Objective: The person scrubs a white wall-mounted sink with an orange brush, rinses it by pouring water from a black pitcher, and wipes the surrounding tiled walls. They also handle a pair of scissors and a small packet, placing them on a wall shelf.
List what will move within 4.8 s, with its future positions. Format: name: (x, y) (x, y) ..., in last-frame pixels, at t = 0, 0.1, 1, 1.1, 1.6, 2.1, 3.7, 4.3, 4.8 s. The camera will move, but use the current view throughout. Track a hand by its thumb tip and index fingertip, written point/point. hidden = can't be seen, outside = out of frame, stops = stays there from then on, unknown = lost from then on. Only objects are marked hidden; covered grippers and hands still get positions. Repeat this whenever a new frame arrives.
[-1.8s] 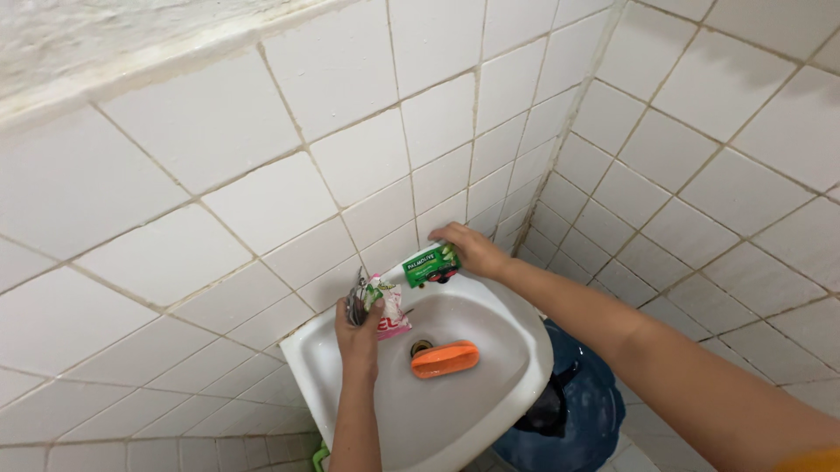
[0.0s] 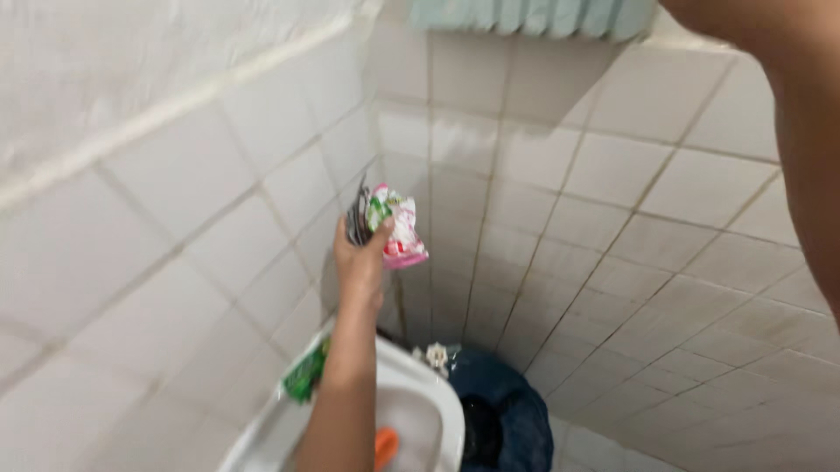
pink and white Ariel packet: (398, 228) (364, 248) (267, 458) (268, 458) (273, 453) (318, 384) (407, 251) (396, 258) (315, 326)
metal scissors and clippers: (358, 215) (324, 239) (226, 468) (230, 468) (236, 462) (282, 391) (360, 235) (350, 240) (264, 321)
small dark drain plug: hidden (529, 90) (346, 432) (348, 441) (348, 445) (339, 447) stops
left hand: (390, 221)/(372, 210) (356, 244)/(339, 236) (256, 456)/(242, 470) (259, 454)/(246, 468) (264, 449)/(251, 461) (307, 384)/(292, 386) (388, 237)/(373, 241) (380, 242)/(364, 246) (294, 315)/(280, 324)

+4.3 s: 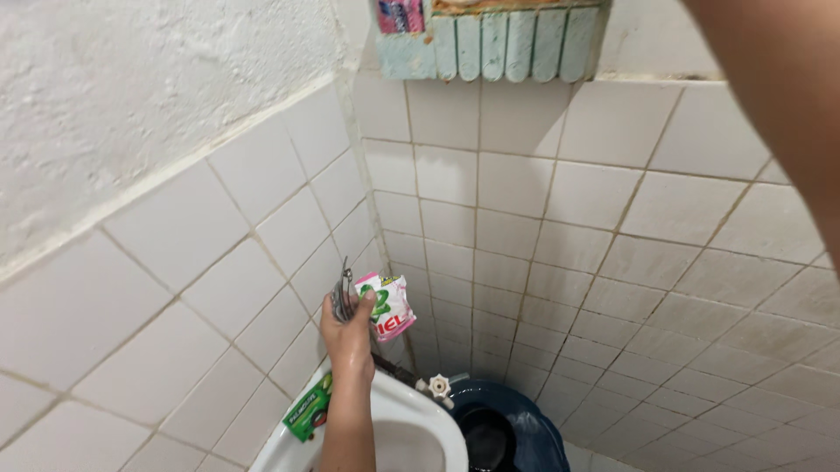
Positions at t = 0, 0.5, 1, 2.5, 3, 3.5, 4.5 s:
pink and white Ariel packet: (387, 307) (313, 382) outside (429, 285) (382, 316) (325, 377) outside
metal scissors and clippers: (343, 294) (263, 380) outside (378, 272) (328, 308) (272, 381) outside
pink and green Palmolive sachet: hidden (375, 254) (329, 403) stops
left hand: (371, 293)/(357, 298) (292, 372)/(279, 382) outside (409, 272)/(392, 276) (359, 303)/(344, 312) (304, 371)/(290, 381) outside

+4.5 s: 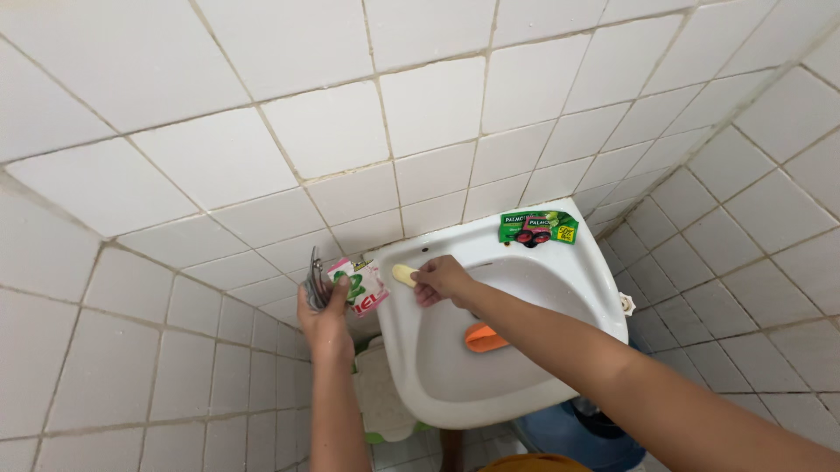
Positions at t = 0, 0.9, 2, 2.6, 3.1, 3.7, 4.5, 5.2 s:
pink and white Ariel packet: (361, 285) (392, 266) (813, 192) outside hidden outside outside outside
metal scissors and clippers: (316, 282) (348, 256) (777, 122) outside outside outside outside outside
left hand: (343, 280)/(329, 285) (376, 257)/(361, 258) (816, 152)/(782, 136) outside outside outside outside outside
right hand: (414, 275)/(417, 280) (429, 267)/(429, 270) outside outside unknown

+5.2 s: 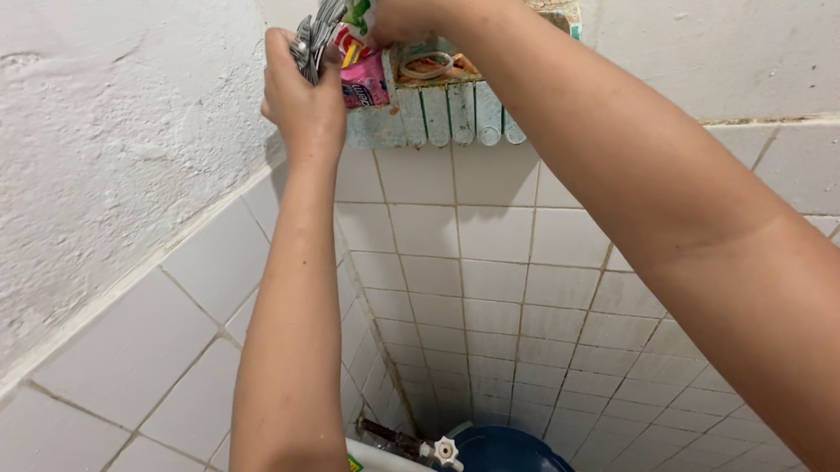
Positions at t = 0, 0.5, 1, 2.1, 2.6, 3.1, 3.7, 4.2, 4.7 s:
metal scissors and clippers: (316, 39) (335, 31) (280, 203) outside outside outside outside outside outside
left hand: (334, 47)/(304, 50) (338, 52)/(313, 41) (314, 197)/(306, 201) outside outside outside outside outside outside
right hand: (376, 36)/(407, 38) (380, 44)/(390, 26) (402, 182)/(377, 165) outside outside outside outside outside (514, 458)/(494, 431)

